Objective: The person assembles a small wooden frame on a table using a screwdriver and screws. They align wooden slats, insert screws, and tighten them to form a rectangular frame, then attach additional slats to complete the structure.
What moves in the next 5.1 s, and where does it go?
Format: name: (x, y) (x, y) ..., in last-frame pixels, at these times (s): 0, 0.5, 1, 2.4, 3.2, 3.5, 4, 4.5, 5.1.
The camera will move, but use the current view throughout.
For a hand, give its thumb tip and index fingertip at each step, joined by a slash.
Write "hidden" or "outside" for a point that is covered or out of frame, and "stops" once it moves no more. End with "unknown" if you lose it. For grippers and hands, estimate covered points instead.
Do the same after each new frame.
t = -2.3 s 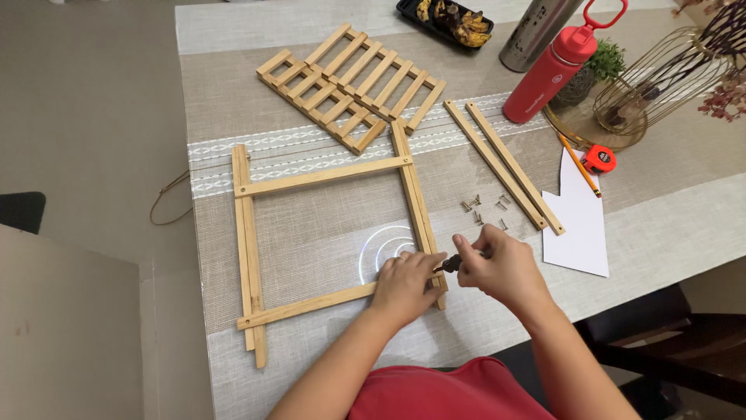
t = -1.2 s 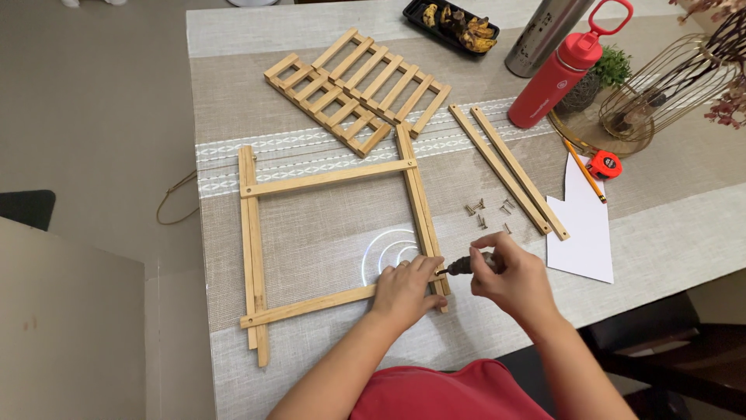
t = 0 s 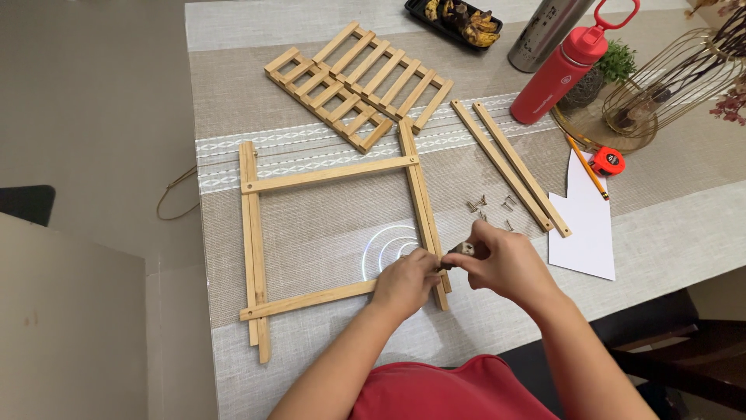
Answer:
black-handled screwdriver: (457, 254) (456, 261) (458, 255) (463, 256) (455, 260) (456, 254) (456, 223) (466, 232) (466, 232)
left hand: (438, 280)/(436, 268) (438, 281)/(435, 265) (437, 280)/(434, 265) (438, 280)/(435, 264) (440, 278)/(435, 262) (438, 278)/(434, 260) (434, 281)/(438, 264) (295, 305)/(271, 272) (294, 333)/(259, 304)
right hand: (447, 260)/(477, 259) (457, 275)/(449, 260) (449, 247)/(458, 241) (454, 265)/(465, 240) (447, 274)/(457, 243) (462, 265)/(467, 237) (450, 229)/(459, 218) (510, 233)/(509, 231) (407, 252)/(407, 242)

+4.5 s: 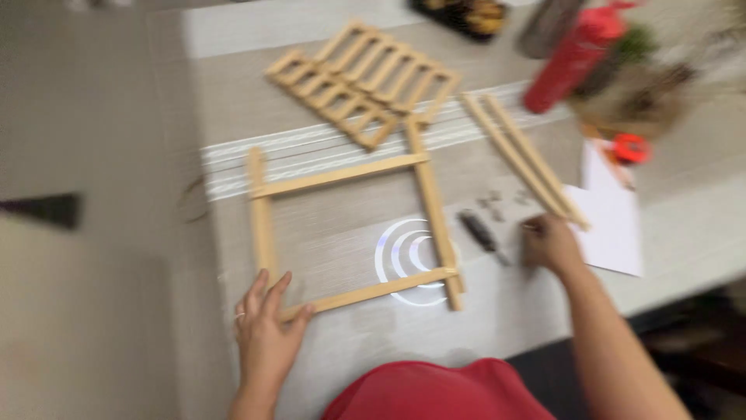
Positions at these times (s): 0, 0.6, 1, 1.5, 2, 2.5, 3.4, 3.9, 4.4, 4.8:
rectangular wooden frame: (352, 233) (343, 244) (338, 252) (341, 253) (338, 257) (338, 259) (332, 262) (335, 257) (344, 251) (344, 249)
small brass screw: hidden hidden hidden hidden hidden hidden (260, 326) (263, 320) (271, 315) (273, 317)
left hand: (307, 311)/(282, 279) (306, 339)/(272, 311) (299, 351)/(264, 313) (292, 352)/(269, 333) (296, 353)/(269, 335) (278, 337)/(273, 321) (273, 325)/(269, 314) stops
right hand: (527, 233)/(526, 231) (418, 257)/(418, 246) (328, 305)/(324, 300) (328, 311)/(323, 305) (310, 322)/(299, 315) (284, 330)/(275, 325) (279, 329)/(259, 324) (292, 327)/(265, 319) (302, 324)/(275, 317) (311, 328)/(271, 319)

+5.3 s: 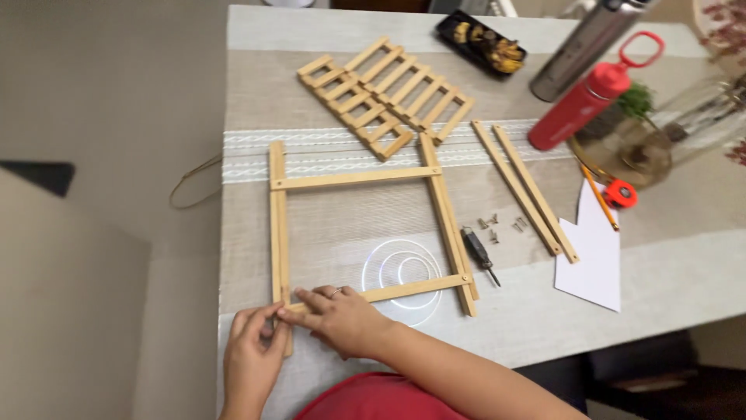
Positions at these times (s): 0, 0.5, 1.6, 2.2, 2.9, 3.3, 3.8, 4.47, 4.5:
black-handled screwdriver: (478, 251) (453, 237) (352, 269) (360, 314) (341, 295) (351, 284) (311, 280) (294, 290) (295, 290)
right hand: (325, 337)/(279, 312) (442, 240)/(436, 210) (346, 283)/(326, 240) (362, 319)/(345, 246) (343, 305)/(333, 295) (340, 311)/(339, 280) (318, 285)/(318, 257) (293, 307)/(283, 281) (293, 307)/(282, 282)

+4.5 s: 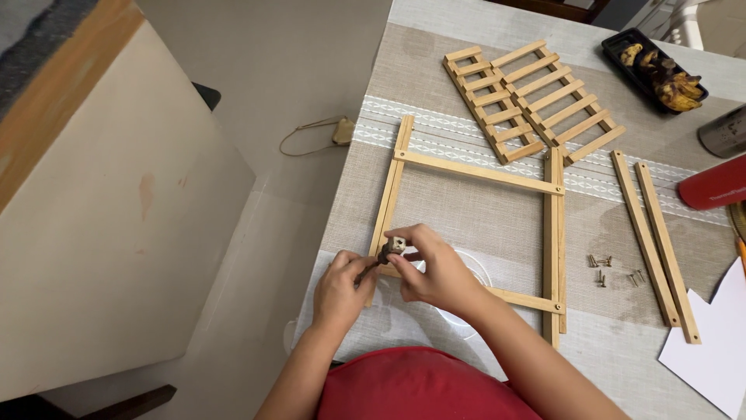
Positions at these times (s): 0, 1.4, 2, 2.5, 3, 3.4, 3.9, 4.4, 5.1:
black-handled screwdriver: (392, 250) (485, 259) (481, 263) (472, 260) (449, 259) (399, 245) (392, 251) (382, 263) (383, 261)
right hand: (392, 262)/(390, 237) (544, 232)/(455, 208) (559, 239)/(443, 201) (553, 240)/(443, 211) (453, 240)/(427, 222) (404, 246)/(415, 228) (395, 264)/(393, 235) (385, 279)/(381, 258) (392, 269)/(380, 254)

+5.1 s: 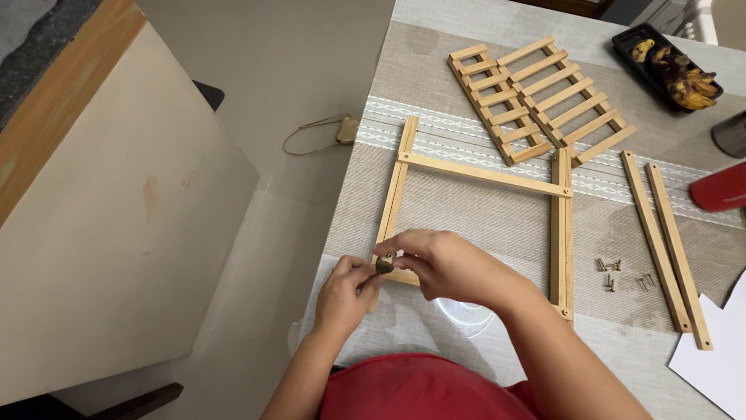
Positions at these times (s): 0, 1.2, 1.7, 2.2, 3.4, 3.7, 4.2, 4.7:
left hand: (383, 278)/(377, 271) (379, 274)/(376, 262) (372, 270)/(380, 259) (392, 274)/(379, 250) (381, 274)/(388, 255) (377, 276)/(375, 253) stops
right hand: (396, 272)/(383, 257) (392, 274)/(381, 246) (391, 268)/(382, 254) (368, 254)/(394, 255) (389, 273)/(385, 256) (375, 272)/(396, 248) (374, 248)/(403, 243) (390, 276)/(373, 253)

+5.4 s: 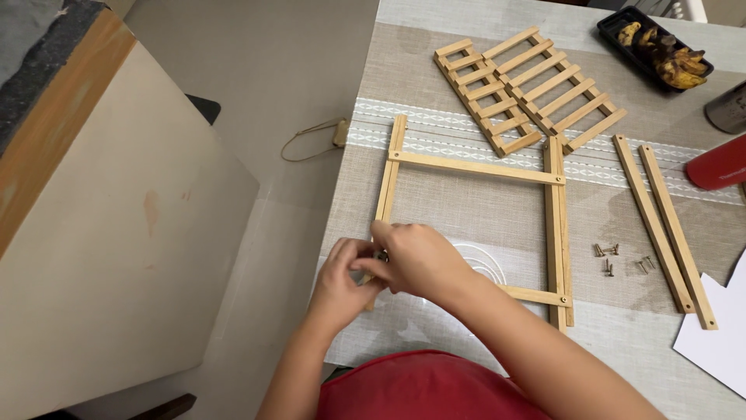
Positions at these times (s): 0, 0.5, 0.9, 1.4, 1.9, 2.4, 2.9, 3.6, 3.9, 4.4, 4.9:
black-handled screwdriver: (382, 254) (381, 266) (371, 256) (381, 252) (379, 248) (386, 250) (380, 263) (378, 257) (370, 263) (366, 261) (371, 258)
left hand: (386, 278)/(373, 252) (371, 272)/(379, 261) (377, 273)/(375, 253) (379, 265)/(388, 248) (369, 264)/(383, 242) (378, 272)/(386, 245) (377, 280)/(376, 250) (375, 275)/(368, 264) (377, 278)/(369, 257) (367, 276)/(360, 256) (367, 275)/(353, 254)
right hand: (356, 266)/(383, 252) (382, 280)/(367, 269) (353, 271)/(381, 248) (384, 265)/(376, 249) (368, 262)/(385, 242) (369, 251)/(385, 245) (387, 270)/(379, 256) (373, 268)/(383, 248) (379, 277)/(367, 258) (377, 273)/(360, 253) (371, 272)/(361, 251)

